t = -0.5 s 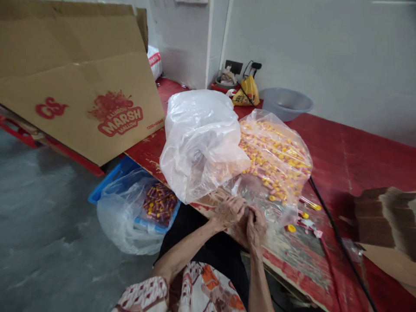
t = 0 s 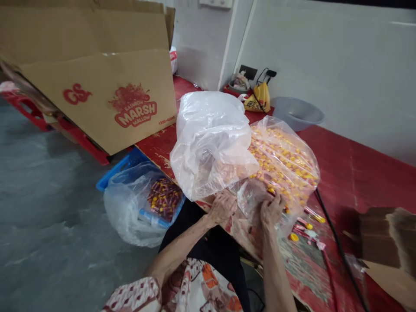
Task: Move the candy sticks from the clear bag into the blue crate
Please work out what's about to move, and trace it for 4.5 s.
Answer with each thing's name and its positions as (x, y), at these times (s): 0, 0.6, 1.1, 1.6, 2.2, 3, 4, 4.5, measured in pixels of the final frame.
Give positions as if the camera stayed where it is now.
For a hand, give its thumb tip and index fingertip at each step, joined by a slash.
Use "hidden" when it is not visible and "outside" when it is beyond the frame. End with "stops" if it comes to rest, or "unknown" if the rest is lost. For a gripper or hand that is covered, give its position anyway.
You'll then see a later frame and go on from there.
pink candy stick with yellow cap: hidden (267, 193) (247, 202) (255, 205) (254, 203) stops
left hand: (233, 204)/(236, 202) (239, 204)/(241, 203) (235, 202)/(236, 203) (246, 202)/(247, 203) (240, 205)/(245, 204) (236, 204)/(241, 202) (230, 204)/(234, 204) (230, 201)/(233, 202)
right hand: (267, 199)/(270, 191) (265, 191)/(263, 190) (249, 199)/(245, 203) (255, 202)/(253, 206) (255, 202)/(253, 205) (252, 201)/(250, 204) stops

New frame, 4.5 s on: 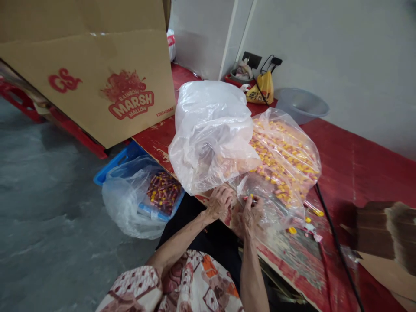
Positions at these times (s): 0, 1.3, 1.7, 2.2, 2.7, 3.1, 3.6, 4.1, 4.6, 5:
pink candy stick with yellow cap: hidden (214, 198) (177, 196) hidden hidden hidden hidden hidden hidden hidden
pink candy stick with yellow cap: (251, 197) (251, 197) (252, 198) (251, 197) (251, 197) (254, 197) (256, 198) (253, 197) (248, 196) (243, 193)
left hand: (229, 195)/(233, 195) (217, 195)/(219, 192) (176, 190)/(176, 190) (206, 153)/(204, 146) (203, 155)/(203, 154) (219, 176)/(220, 176) (236, 191)/(237, 190) (239, 187)/(237, 190) (247, 192)/(244, 192) (249, 189)/(245, 188)
right hand: (251, 195)/(249, 198) (253, 197)/(252, 198) (253, 197)/(253, 199) (253, 194)/(250, 198) (252, 194)/(249, 196) (252, 196)/(249, 196) (258, 196)/(253, 197) (258, 196)/(251, 198) (255, 202)/(250, 198) (260, 206)/(260, 199)

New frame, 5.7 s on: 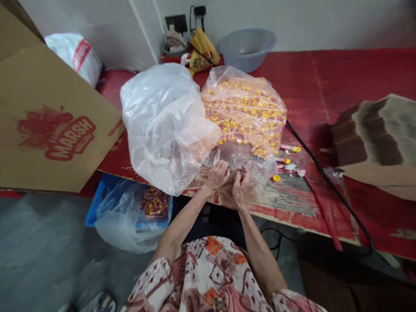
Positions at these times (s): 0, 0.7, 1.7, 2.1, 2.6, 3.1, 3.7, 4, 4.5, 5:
left hand: (227, 168)/(229, 170) (234, 170)/(236, 165) (235, 169)/(236, 166) (234, 169)/(237, 165) (233, 166)/(236, 159) (233, 167)/(235, 167) (231, 171)/(234, 166) (229, 168)/(234, 165) (224, 169)/(226, 161) (224, 170)/(227, 167)
right hand: (239, 172)/(239, 166) (237, 172)/(236, 166) (236, 174)/(234, 168) (239, 165)/(237, 159) (233, 148)/(231, 147) (235, 167)/(232, 164) (234, 167)/(232, 163) (235, 166)/(231, 163) (235, 168)/(233, 161) (237, 167)/(237, 160)

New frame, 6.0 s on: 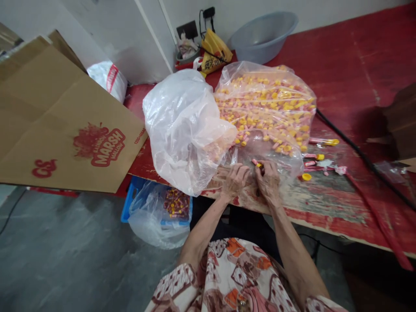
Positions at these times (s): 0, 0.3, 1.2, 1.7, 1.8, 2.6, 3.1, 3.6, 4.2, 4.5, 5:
pink candy stick with yellow cap: hidden hidden (241, 170) (239, 168) (239, 169) hidden hidden hidden (234, 178) (196, 193) hidden
pink candy stick with yellow cap: (257, 163) (257, 163) (249, 170) (248, 168) (247, 168) (250, 169) (258, 169) (255, 169) (248, 169) stops
left hand: (246, 171)/(247, 169) (246, 172)/(248, 170) (244, 169)/(243, 169) (237, 168)/(238, 163) (238, 169)/(239, 166) (243, 175)/(246, 175) (249, 175)/(253, 175) (249, 171)/(249, 174) (231, 177)/(234, 177) (194, 194)/(196, 192) (181, 183)/(183, 178)
right hand: (257, 167)/(255, 164) (257, 166)/(255, 164) (249, 169)/(245, 168) (248, 169)/(246, 168) (248, 169)/(245, 168) (251, 169)/(250, 169) (257, 169)/(256, 168) (254, 170)/(254, 169) (248, 170)/(249, 171) stops

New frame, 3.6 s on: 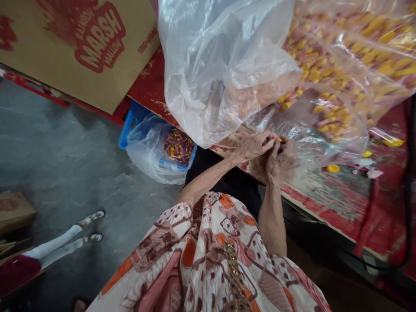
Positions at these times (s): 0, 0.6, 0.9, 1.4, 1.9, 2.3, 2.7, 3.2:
pink candy stick with yellow cap: hidden (252, 142) (203, 144) hidden hidden hidden hidden hidden
pink candy stick with yellow cap: (281, 140) (273, 138) (272, 139) (273, 138) (279, 139) (282, 140) (271, 141) (274, 143)
left hand: (271, 140)/(270, 143) (250, 140)/(252, 141) (202, 144)/(203, 143) (190, 128)/(193, 123) (223, 100)/(225, 90) (207, 100)/(209, 94) (241, 128)/(247, 127) (264, 138)/(265, 140)

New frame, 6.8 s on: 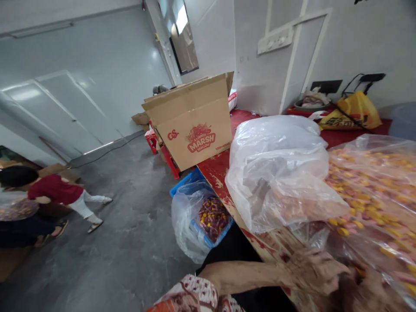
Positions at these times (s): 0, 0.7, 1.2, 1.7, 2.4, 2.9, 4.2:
pink candy stick with yellow cap: hidden hidden hidden hidden (360, 262) (361, 261) (371, 269)
translucent white plastic bag: (280, 172) (280, 172) (280, 172) (280, 172) (273, 152) (278, 158) (274, 163)
left hand: (310, 269)/(337, 268) (340, 281)/(351, 273) unknown

